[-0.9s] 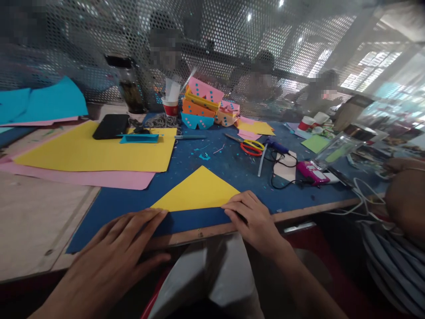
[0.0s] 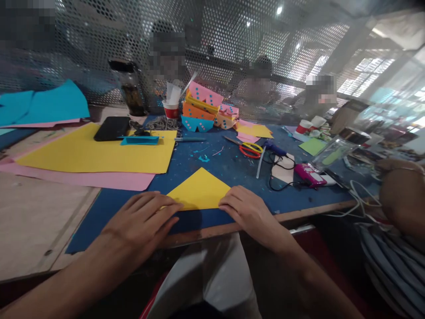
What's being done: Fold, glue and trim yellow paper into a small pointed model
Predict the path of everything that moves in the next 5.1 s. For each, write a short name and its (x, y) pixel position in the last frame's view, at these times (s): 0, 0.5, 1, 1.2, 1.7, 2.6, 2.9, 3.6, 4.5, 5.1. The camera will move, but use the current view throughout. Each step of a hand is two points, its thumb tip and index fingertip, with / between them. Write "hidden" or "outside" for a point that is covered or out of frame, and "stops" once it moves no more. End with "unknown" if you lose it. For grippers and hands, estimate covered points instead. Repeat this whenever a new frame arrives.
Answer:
left hand: (170, 215)/(181, 211) (183, 208)/(186, 211) (192, 219)/(188, 216) (192, 216)/(186, 216) (185, 204)/(185, 212) (180, 205)/(176, 209) (175, 206)/(169, 210) (170, 204)/(164, 210) (162, 205)/(155, 210) (159, 204)/(152, 209)
right hand: (220, 206)/(220, 208) (216, 205)/(217, 208) (217, 210)/(218, 213) (216, 211)/(218, 212) (215, 205)/(218, 208) (219, 206)/(224, 207) (226, 206)/(231, 208) (231, 199)/(239, 205) (237, 200)/(242, 203) (241, 200)/(239, 201)

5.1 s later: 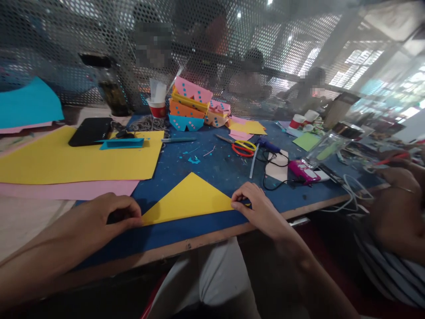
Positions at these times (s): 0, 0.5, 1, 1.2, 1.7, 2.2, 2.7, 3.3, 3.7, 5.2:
left hand: (144, 214)/(137, 220) (143, 214)/(140, 217) (137, 217)/(144, 220) (134, 215)/(146, 219) (131, 213)/(147, 220) (133, 235)/(152, 227) (154, 250)/(160, 227) (174, 255)/(172, 223) (179, 249)/(178, 221) (185, 263)/(180, 223)
right hand: (235, 202)/(232, 204) (238, 201)/(232, 203) (239, 201)/(231, 202) (240, 201)/(231, 203) (239, 202)/(233, 206) (243, 202)/(232, 209) (238, 216)/(225, 213) (230, 220)/(217, 213) (218, 222)/(212, 216) (232, 220)/(215, 212)

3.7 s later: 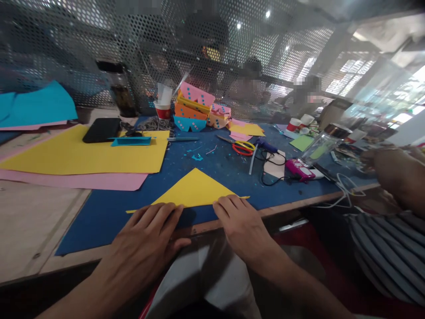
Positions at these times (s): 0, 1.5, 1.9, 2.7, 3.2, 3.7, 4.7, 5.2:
left hand: (185, 233)/(183, 211) (191, 245)/(185, 212) (171, 249)/(168, 212) (156, 224)/(166, 215) (171, 208)/(177, 211) (173, 200)/(175, 208) (174, 197)/(168, 203) (172, 200)/(165, 204)
right hand: (220, 213)/(214, 208) (233, 211)/(217, 203) (242, 209)/(226, 203) (214, 205)/(214, 208) (211, 203)/(215, 206) (211, 201)/(213, 203) (217, 197)/(222, 197) (222, 195)/(227, 199)

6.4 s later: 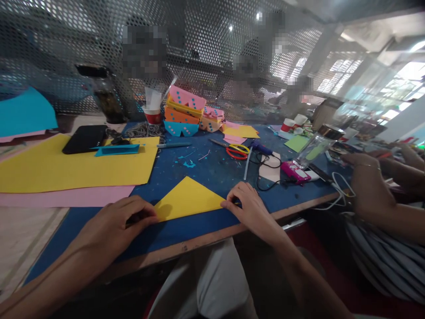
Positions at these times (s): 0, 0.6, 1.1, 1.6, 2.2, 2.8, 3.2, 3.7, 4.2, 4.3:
left hand: (159, 214)/(152, 217) (155, 214)/(149, 218) (149, 218)/(145, 218) (139, 218)/(139, 220) (128, 235)/(134, 246) (158, 244)/(162, 221) (171, 244)/(173, 221) (190, 242)/(183, 221) (197, 246)/(187, 219) (198, 246)/(187, 219)
right hand: (223, 202)/(228, 205) (227, 200)/(230, 204) (233, 198)/(232, 200) (234, 198)/(230, 200) (231, 213)/(223, 220) (221, 220)/(213, 210) (213, 221)/(205, 213) (201, 225)/(196, 214) (199, 226)/(191, 212) (200, 226)/(192, 212)

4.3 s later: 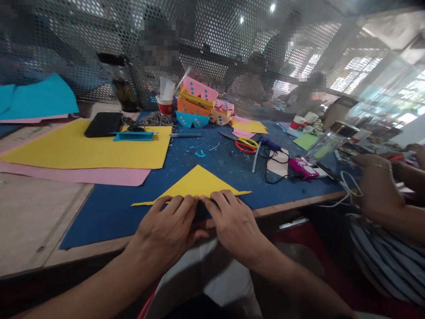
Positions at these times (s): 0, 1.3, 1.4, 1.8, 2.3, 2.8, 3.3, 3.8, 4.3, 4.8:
left hand: (209, 227)/(198, 204) (148, 222)/(154, 206) (142, 221)/(154, 211) (143, 215)/(154, 211) (174, 202)/(178, 204) (171, 193)/(176, 201) (173, 193)/(176, 199) unknown
right hand: (210, 211)/(202, 197) (247, 200)/(232, 195) (244, 199)/(233, 197) (222, 197)/(223, 199) (224, 198)/(224, 200) (220, 195)/(222, 197) (221, 192)/(224, 194) (225, 191)/(224, 192) (233, 189)/(228, 191) (235, 188)/(229, 191)

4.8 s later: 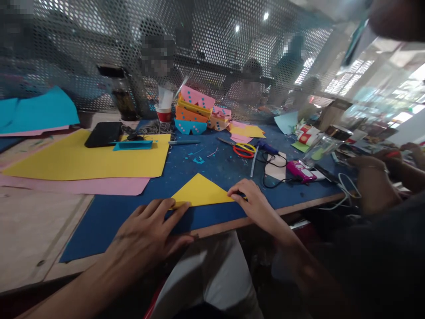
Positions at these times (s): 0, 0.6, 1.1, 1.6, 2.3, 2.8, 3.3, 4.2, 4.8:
left hand: (190, 231)/(187, 204) (198, 243)/(195, 206) (200, 239)/(193, 208) (195, 240)/(192, 207) (179, 246)/(177, 212) (174, 209)/(175, 210) (177, 202)/(177, 209) (176, 196)/(177, 203) (185, 219)/(191, 203)
right hand: (234, 194)/(228, 197) (238, 193)/(227, 196) (197, 222)/(194, 205) (229, 211)/(221, 202) (234, 206)/(230, 202) (225, 199)/(225, 201) (226, 198)/(226, 202) (225, 193)/(227, 196) (226, 193)/(227, 197)

